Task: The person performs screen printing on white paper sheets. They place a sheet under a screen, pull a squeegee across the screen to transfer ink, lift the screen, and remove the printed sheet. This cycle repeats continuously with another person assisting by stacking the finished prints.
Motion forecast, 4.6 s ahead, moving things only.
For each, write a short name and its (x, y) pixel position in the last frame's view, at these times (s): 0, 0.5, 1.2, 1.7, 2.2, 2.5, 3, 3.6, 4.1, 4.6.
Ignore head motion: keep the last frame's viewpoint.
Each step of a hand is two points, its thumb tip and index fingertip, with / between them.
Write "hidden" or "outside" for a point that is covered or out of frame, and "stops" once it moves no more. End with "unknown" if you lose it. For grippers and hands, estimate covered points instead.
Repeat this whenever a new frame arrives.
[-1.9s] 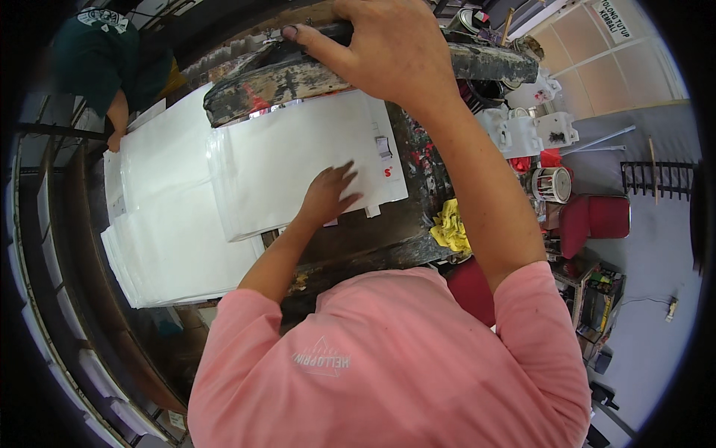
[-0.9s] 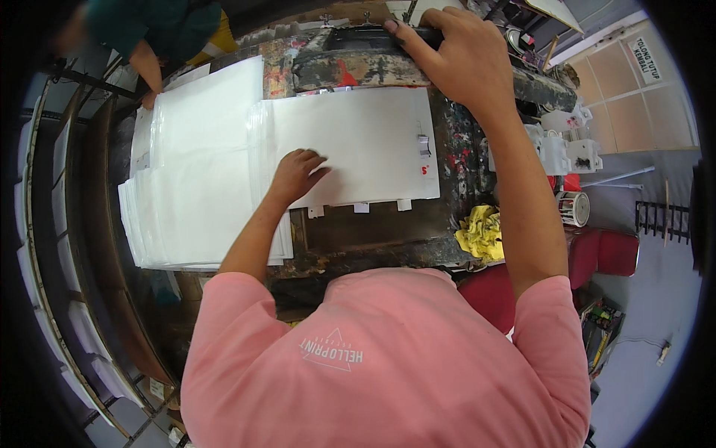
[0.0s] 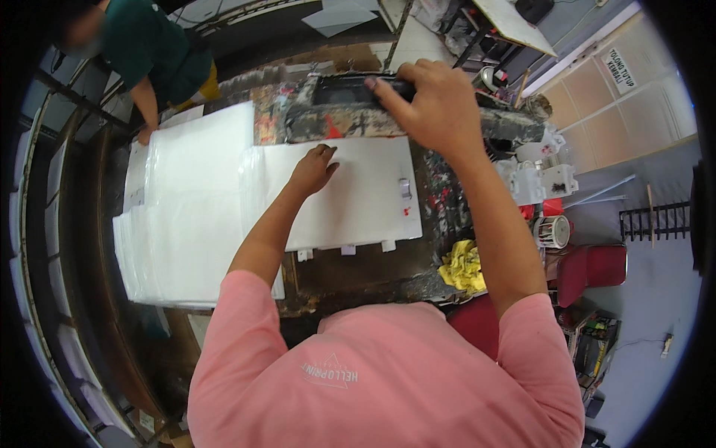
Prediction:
ink-stained screen printing frame: (408, 112) (418, 104) (413, 110) (404, 113) (399, 112) (395, 124) (385, 163) (381, 166) (390, 153) (417, 124)
small black squeegee: (399, 87) (390, 83) (394, 84) (394, 88) (406, 87) (403, 102) (393, 220) (375, 165) (394, 212) (401, 108)
white sheet with small logo: (336, 195) (347, 194) (338, 193) (334, 194) (320, 206) (302, 236) (302, 236) (302, 236) (302, 236) (336, 201)
left hand: (336, 167)/(334, 153) (369, 154)/(366, 139) (382, 232)/(381, 209) (383, 231)/(379, 205) (332, 272)/(309, 244) (347, 250)/(319, 202) (308, 236)/(339, 244) (308, 244)/(334, 258) (303, 236)/(344, 233) (324, 248)/(289, 227)
right hand: (372, 88)/(402, 80) (364, 84)/(397, 78) (368, 87)/(397, 74) (367, 89)/(397, 77) (377, 86)/(408, 82) (372, 113)/(404, 100) (395, 229)/(386, 214) (377, 174)/(370, 161) (389, 219)/(393, 198) (374, 110)/(406, 103)

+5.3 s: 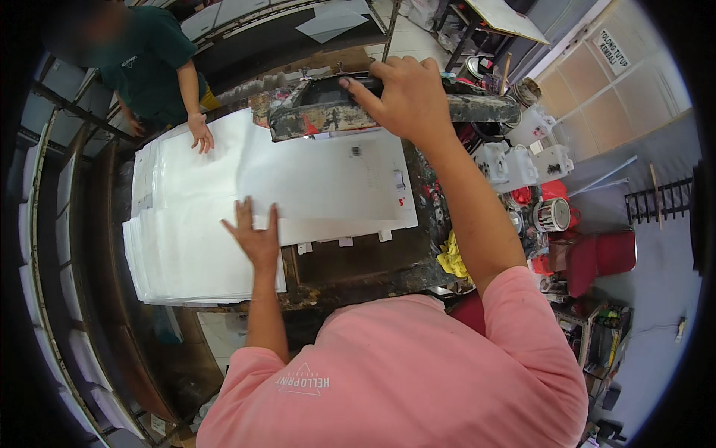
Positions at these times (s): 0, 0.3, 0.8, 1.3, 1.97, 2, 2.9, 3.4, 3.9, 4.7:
ink-stained screen printing frame: (386, 106) (391, 114) (389, 107) (384, 122) (376, 157) (376, 157) (379, 155) (376, 164) (380, 150) (379, 99)
small black squeegee: (373, 85) (373, 99) (367, 88) (377, 127) (358, 95) (357, 95) (384, 209) (367, 152) (382, 196) (362, 83)
white sheet with small logo: (319, 179) (252, 192) (137, 140) stops
white sheet with small logo: (341, 228) (341, 228) (332, 200) (282, 196) (282, 196) (282, 196) (282, 196) (282, 196) (282, 196) (331, 189)
left hand: (273, 208)/(247, 198) (306, 219)/(296, 200) (367, 232)/(355, 209) (309, 215)/(325, 185) (307, 244)/(329, 252) (307, 245)/(329, 253) (308, 231)/(334, 236) (308, 239)/(330, 252) (295, 228)/(332, 229) (322, 244)/(287, 226)
right hand: (345, 89)/(372, 73) (346, 103)/(375, 85) (338, 92)/(372, 79) (359, 143)/(378, 114) (359, 104)/(351, 94) (358, 104)/(350, 94) (384, 219)/(375, 207) (368, 158)/(360, 149) (372, 205)/(380, 186) (333, 86)/(370, 75)

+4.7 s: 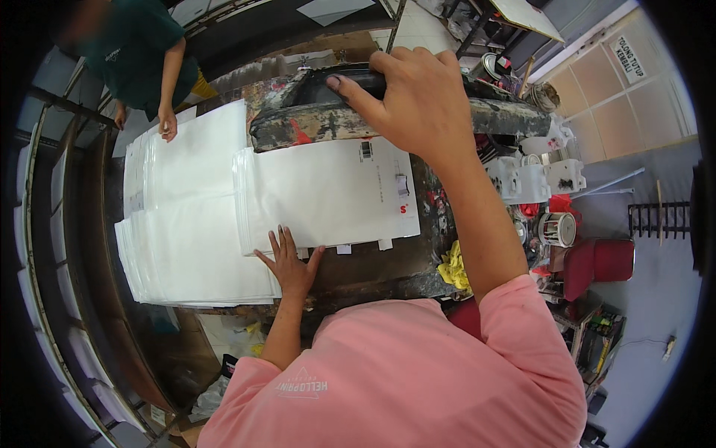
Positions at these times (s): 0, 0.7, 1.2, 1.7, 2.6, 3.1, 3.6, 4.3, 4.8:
ink-stained screen printing frame: (392, 106) (403, 119) (402, 109) (395, 115) (380, 156) (382, 155) (404, 132) (384, 102) (401, 126)
small black squeegee: (371, 85) (373, 99) (363, 82) (375, 94) (381, 208) (377, 151) (385, 125) (383, 73) (382, 104)
white sheet with small logo: (330, 196) (92, 147) stops
white sheet with small logo: hidden (347, 187) (335, 197) (328, 191) (279, 196) (279, 196) (279, 196) (324, 196) (248, 219)
left hand: (320, 247)/(282, 227) (356, 232)/(353, 211) (373, 234)/(366, 212) (379, 232)/(372, 208) (302, 235)/(329, 247) (300, 240)/(332, 243) (282, 210)/(311, 177) (318, 224)/(284, 206) (302, 226)/(290, 206)
right hand: (336, 90)/(381, 75) (343, 107)/(381, 87) (335, 90)/(376, 74) (343, 102)/(381, 79) (381, 218)/(373, 202) (376, 166)/(369, 151) (356, 135)/(392, 117) (347, 77)/(383, 62) (347, 111)/(388, 93)

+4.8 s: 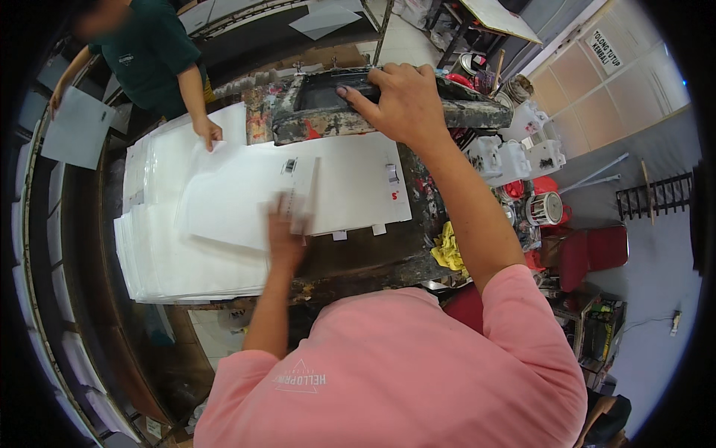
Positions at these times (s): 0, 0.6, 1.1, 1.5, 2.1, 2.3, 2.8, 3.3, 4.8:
ink-stained screen printing frame: (386, 109) (369, 98) (372, 142) (370, 153) (371, 148) (378, 138) (379, 99) (373, 90) (384, 99)
small black squeegee: (369, 91) (372, 78) (377, 174) (375, 205) (371, 172) (373, 183) (361, 88) (366, 72) (361, 79)
white sheet with small logo: (252, 196) (133, 96) (133, 96) (133, 96) (133, 96) (133, 96) (133, 96) (133, 96) hidden
white sheet with small logo: (347, 185) (320, 188) (275, 192) (275, 192) (275, 192) (275, 192) (324, 193) (318, 175) (198, 70)
white sheet with small logo: hidden hidden hidden hidden hidden hidden hidden (327, 225) (325, 191)
left hand: (298, 217)/(288, 197) (364, 227)/(357, 206) (270, 216)/(322, 210) (296, 227)/(320, 243) (294, 230)/(327, 234) (278, 220)/(321, 214) (316, 245)/(282, 225) (299, 204)/(268, 192) (365, 220)/(358, 199)
right hand: (341, 96)/(374, 84) (342, 83)/(373, 70) (376, 183)/(376, 160) (375, 213)/(365, 200) (369, 185)/(365, 171) (361, 196)/(374, 173) (334, 97)/(371, 81) (336, 79)/(369, 66) (334, 85)/(368, 69)

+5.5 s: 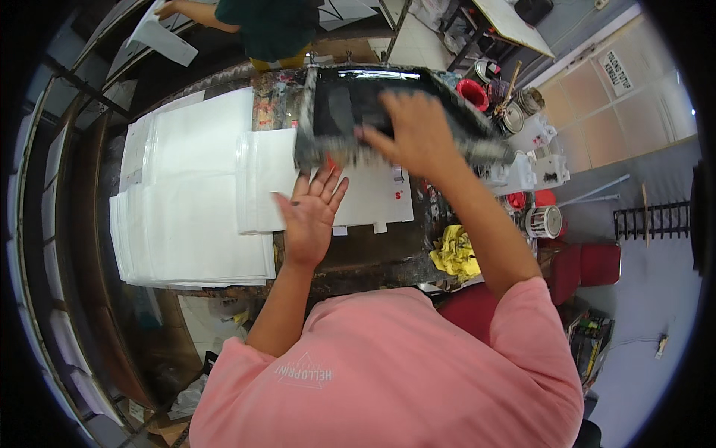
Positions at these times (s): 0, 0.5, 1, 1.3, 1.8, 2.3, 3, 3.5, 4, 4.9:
ink-stained screen printing frame: (389, 118) (380, 147) (378, 149) (383, 140) (401, 98) (399, 75) (407, 97) (398, 115) (381, 143) (376, 141)
small black squeegee: (380, 121) (380, 209) (365, 122) (384, 193) (389, 87) (399, 59) (385, 77) (381, 125) (385, 197) (379, 156)
white sheet with small logo: (324, 185) (324, 185) (324, 185) (324, 185) (328, 178) (320, 161) (171, 33) stops
white sheet with small logo: hidden hidden hidden hidden hidden (329, 219) (334, 178) (278, 178) stops
left hand: (288, 189)/(317, 165) (297, 215)/(329, 226) (299, 220)/(321, 235) (296, 220)/(324, 225) (317, 207)/(292, 186) (310, 198)/(283, 181) (363, 217)/(362, 198) (264, 188)/(317, 170) (297, 220)/(327, 230) (302, 222)/(327, 229)
right hand: (369, 129)/(389, 107) (382, 220)/(373, 204) (367, 134)/(361, 124) (380, 204)/(379, 184) (365, 90)/(399, 82) (368, 58)/(400, 56) (359, 80)/(394, 70) (362, 133)/(387, 107) (386, 208)/(377, 193) (375, 169)/(368, 156)

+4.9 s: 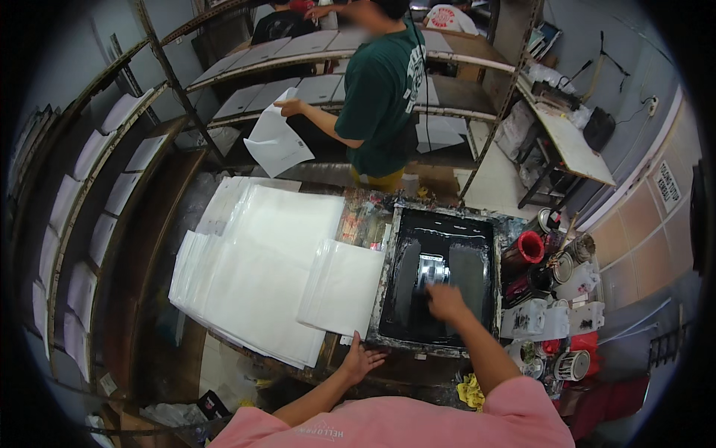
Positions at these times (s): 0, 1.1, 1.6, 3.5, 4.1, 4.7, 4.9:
ink-stained screen printing frame: (439, 278) (470, 250) (472, 254) (472, 244) (471, 247) (468, 249) (448, 272)
small black squeegee: (437, 291) (462, 227) (460, 234) (468, 222) (466, 222) (469, 233) (446, 297)
white sheet with small logo: (345, 287) (390, 300) (388, 300) (298, 149) stops
left hand: (355, 330)/(374, 341) (366, 340)/(341, 312) (367, 337)/(336, 308) (429, 319)/(427, 307) (410, 344)/(411, 324) (411, 320)/(405, 289) (346, 305)/(384, 309)
right hand: (431, 302)/(428, 289) (446, 224)/(471, 224) (443, 232)/(466, 226) (449, 218)/(471, 217) (450, 218)/(470, 214) (448, 237)/(469, 225) (444, 304)/(446, 285)

